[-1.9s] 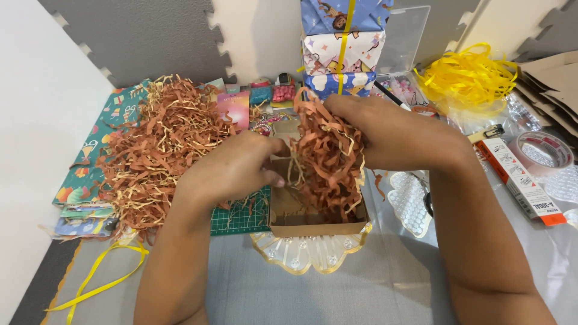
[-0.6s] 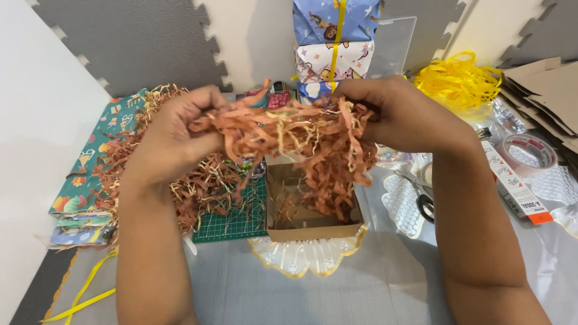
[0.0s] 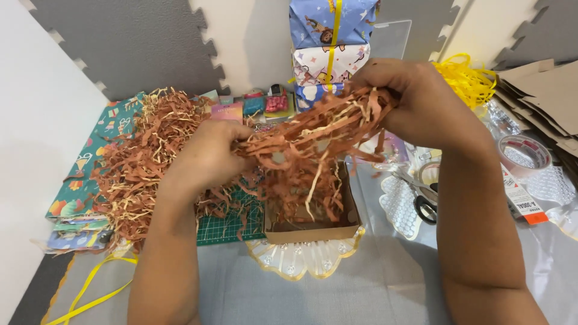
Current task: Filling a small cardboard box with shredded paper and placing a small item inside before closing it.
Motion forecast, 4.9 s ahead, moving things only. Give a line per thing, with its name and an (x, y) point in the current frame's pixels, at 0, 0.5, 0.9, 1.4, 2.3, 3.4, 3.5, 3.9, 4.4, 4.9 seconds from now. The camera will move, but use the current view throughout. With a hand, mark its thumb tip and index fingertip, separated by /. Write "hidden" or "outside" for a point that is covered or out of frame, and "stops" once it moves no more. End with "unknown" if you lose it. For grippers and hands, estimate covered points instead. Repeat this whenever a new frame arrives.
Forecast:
clump of brown shredded paper: (312, 149) (303, 143) (320, 117) (306, 128) (318, 143) (280, 176) (284, 178) (293, 179) (297, 179) (312, 169)
left hand: (252, 161)/(266, 146) (302, 143)/(291, 105) (304, 187)/(295, 168) (287, 152)/(289, 124) (271, 185)/(273, 151) (249, 165)/(270, 141) (254, 169)/(276, 144) (276, 162)/(290, 140) (277, 159)/(287, 144) (258, 157)/(267, 153)
right hand: (379, 111)/(350, 99) (319, 143)/(320, 110) (331, 108)/(326, 61) (336, 139)/(323, 84) (328, 138)/(317, 103) (331, 150)/(328, 137) (331, 173)/(333, 150) (349, 191)/(346, 189) (318, 186)/(317, 136) (359, 150)/(347, 131)

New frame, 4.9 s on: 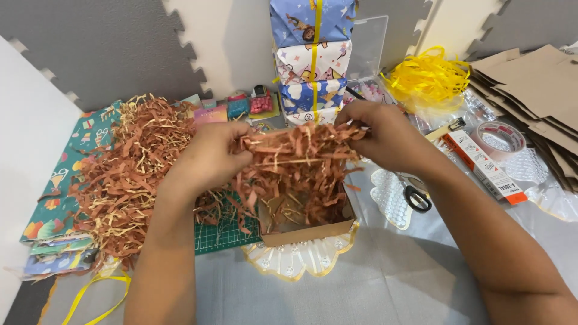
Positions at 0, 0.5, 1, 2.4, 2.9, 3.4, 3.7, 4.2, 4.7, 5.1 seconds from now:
clump of brown shredded paper: (303, 167) (308, 171) (306, 173) (301, 195) (306, 190) (301, 178) (296, 186) (283, 184) (302, 192) (303, 201)
left hand: (247, 159)/(257, 154) (291, 163)/(298, 147) (280, 171)/(292, 144) (272, 177)/(269, 181) (310, 181)/(305, 146) (254, 164)/(257, 155) (276, 166)/(288, 150) (240, 128)/(245, 111) (275, 171)/(287, 166) (298, 211)/(306, 210)
right hand: (348, 144)/(334, 127) (318, 169)/(312, 130) (323, 158)/(318, 136) (327, 178)/(312, 155) (325, 173)/(322, 141) (356, 139)/(345, 127) (297, 191)/(295, 142) (322, 192)/(310, 181) (339, 193)/(317, 160) (324, 217)/(308, 219)

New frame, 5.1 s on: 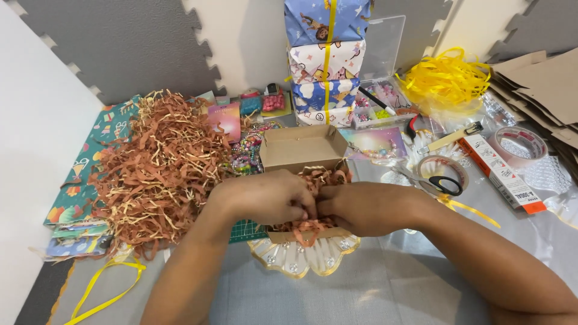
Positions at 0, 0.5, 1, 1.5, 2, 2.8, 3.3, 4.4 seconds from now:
clump of brown shredded paper: (312, 200) (308, 198) (308, 198) (315, 207) (308, 217) (316, 208) (317, 216) (315, 213)
small brown cardboard box: (311, 203) (311, 199) (313, 197) (314, 206) (310, 209) (314, 204) (313, 204) (324, 201)
left hand: (306, 210)/(313, 209) (253, 221)/(255, 186) (260, 222)/(260, 210) (279, 200)/(275, 195) (272, 188)/(280, 192) (292, 202)/(297, 192) (303, 203)/(296, 201) (264, 176)/(266, 160)
right hand: (331, 217)/(316, 218) (322, 139)/(317, 140) (303, 138)/(301, 139) (298, 160)/(297, 160) (322, 220)/(314, 208) (358, 179)/(348, 173) (337, 211)/(338, 210) (334, 229)/(314, 211)

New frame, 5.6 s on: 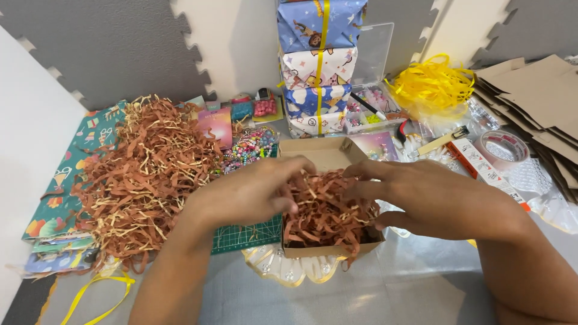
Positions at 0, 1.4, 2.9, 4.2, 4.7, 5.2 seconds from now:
clump of brown shredded paper: (329, 212) (320, 218) (327, 225) (311, 219) stops
small brown cardboard box: (329, 208) (330, 207) (333, 210) (326, 228) stops
bagged beaded keychain on pastel card: (376, 147) (376, 147) (376, 147) (376, 147) (375, 156) (374, 159)
left hand: (293, 211)/(313, 182) (288, 228)/(289, 231) (297, 220)/(295, 211) (259, 208)/(265, 182) (270, 216)/(276, 184) (274, 216)/(282, 183)
right hand: (378, 220)/(341, 201) (332, 229)/(339, 224) (367, 221)/(371, 233) (375, 169)/(375, 150) (371, 174)/(377, 134) (371, 164)/(369, 140)

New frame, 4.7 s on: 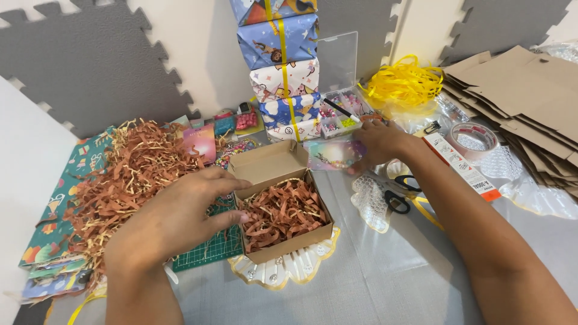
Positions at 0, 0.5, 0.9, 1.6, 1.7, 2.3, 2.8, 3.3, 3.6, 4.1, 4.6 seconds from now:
bagged beaded keychain on pastel card: (336, 153) (337, 157) (341, 138) (262, 175) (263, 176) (270, 184) (276, 190) (278, 190) (281, 187) (279, 181) (270, 182)
left hand: (243, 218)/(249, 188) (248, 217)/(255, 187) (254, 212)/(262, 187) (260, 156)/(259, 159) (263, 158)/(263, 160) (265, 152)/(266, 147) (264, 151)/(266, 137) (233, 141)/(256, 131) (271, 161)/(273, 156) (269, 161)/(273, 151) (269, 157)/(274, 151)
right hand: (349, 173)/(353, 134) (349, 163)/(346, 141) (363, 140)/(353, 116) (282, 177)/(276, 155) (287, 165)/(279, 152) (303, 153)/(294, 144) (301, 144)/(294, 119) (302, 148)/(297, 144) (306, 150)/(300, 146) (297, 162)/(292, 150) (302, 159)/(298, 141)

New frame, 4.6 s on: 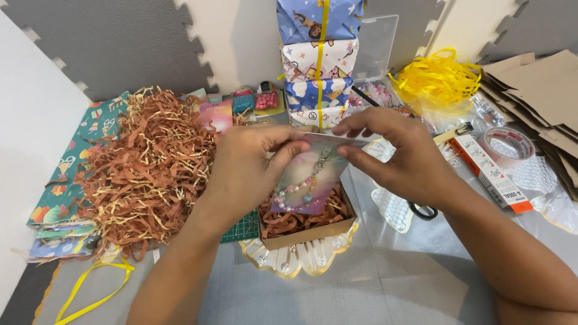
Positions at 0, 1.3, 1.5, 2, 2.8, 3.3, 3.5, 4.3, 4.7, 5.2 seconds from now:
small brown cardboard box: (304, 215) (304, 215) (304, 215) (304, 215) (297, 190) (300, 189) (298, 189) (308, 199) (306, 222) (302, 213)
bagged beaded keychain on pastel card: (311, 174) (301, 197) (301, 200) (298, 200) (299, 198) (299, 198) (299, 198) (299, 198) (299, 198) hidden
left hand: (306, 146)/(310, 140) (263, 187)/(272, 176) (267, 187)/(274, 179) (258, 194)/(254, 163) (260, 155)/(238, 140) (257, 151)/(222, 111) (256, 160)/(237, 123) (248, 175)/(249, 147) (243, 185)/(250, 163) (249, 240)/(261, 186)
right hand: (340, 152)/(338, 132) (341, 186)/(332, 163) (338, 186)/(333, 170) (334, 182)/(329, 165) (333, 146)/(334, 162) (324, 164)/(329, 156) (325, 166)/(331, 148) (334, 167)/(320, 148) (344, 170)/(327, 156) (359, 226)/(312, 166)

